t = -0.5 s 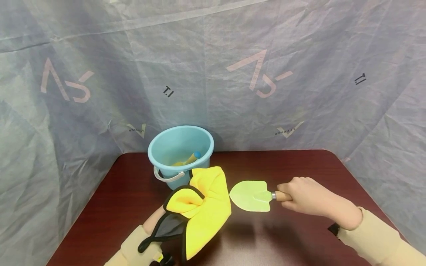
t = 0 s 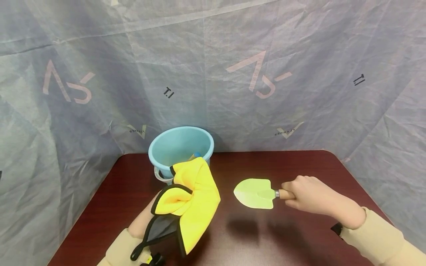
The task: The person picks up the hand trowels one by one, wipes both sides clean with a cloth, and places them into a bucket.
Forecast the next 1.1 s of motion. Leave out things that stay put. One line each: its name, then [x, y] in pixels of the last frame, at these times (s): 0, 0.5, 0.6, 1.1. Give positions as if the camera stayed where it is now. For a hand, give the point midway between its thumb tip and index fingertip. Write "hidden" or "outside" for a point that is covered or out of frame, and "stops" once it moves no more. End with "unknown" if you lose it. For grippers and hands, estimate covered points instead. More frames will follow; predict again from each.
light green hand trowel with wooden handle: [262, 194] [256, 180] [254, 176] hidden
right hand: [294, 198] [284, 187] [280, 184] unknown

